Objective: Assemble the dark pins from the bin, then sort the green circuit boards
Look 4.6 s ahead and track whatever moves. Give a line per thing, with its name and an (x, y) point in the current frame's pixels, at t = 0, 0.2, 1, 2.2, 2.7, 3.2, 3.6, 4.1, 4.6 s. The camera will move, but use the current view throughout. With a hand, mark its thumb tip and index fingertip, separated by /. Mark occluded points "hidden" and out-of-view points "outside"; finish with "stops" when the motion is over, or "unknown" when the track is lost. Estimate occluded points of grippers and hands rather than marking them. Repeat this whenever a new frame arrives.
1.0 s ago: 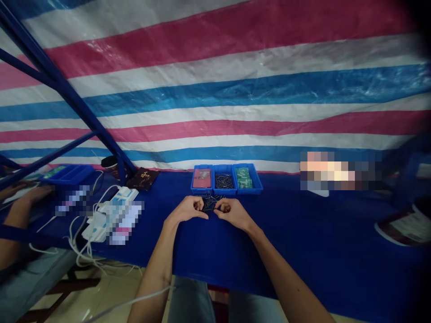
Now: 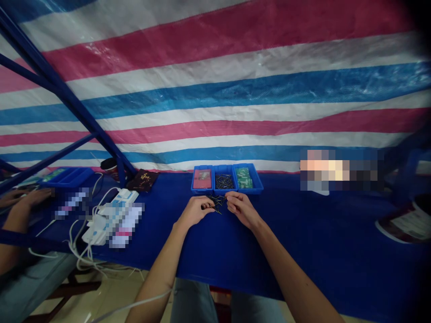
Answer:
left hand: (216, 210)/(215, 208) (215, 205)/(212, 206) (214, 201)/(215, 204) stops
right hand: (227, 198)/(225, 199) (226, 197)/(225, 199) (217, 206)/(220, 206) (221, 201)/(215, 199) (220, 202)/(215, 201) (219, 203)/(215, 203) (219, 202)/(217, 204) (220, 201)/(217, 205) (218, 201)/(218, 201)

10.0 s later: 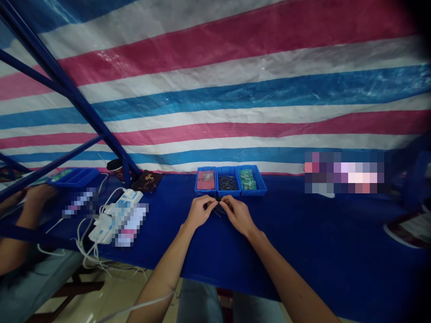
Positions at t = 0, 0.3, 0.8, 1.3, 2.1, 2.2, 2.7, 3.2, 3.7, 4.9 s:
right hand: (222, 203)/(221, 204) (223, 203)/(220, 205) (222, 202)/(223, 209) (221, 204)/(220, 203) (224, 201)/(226, 210) (224, 201)/(226, 210) (225, 202)/(221, 205) (231, 199)/(226, 201) (226, 198)/(225, 199) (222, 200)/(219, 202)

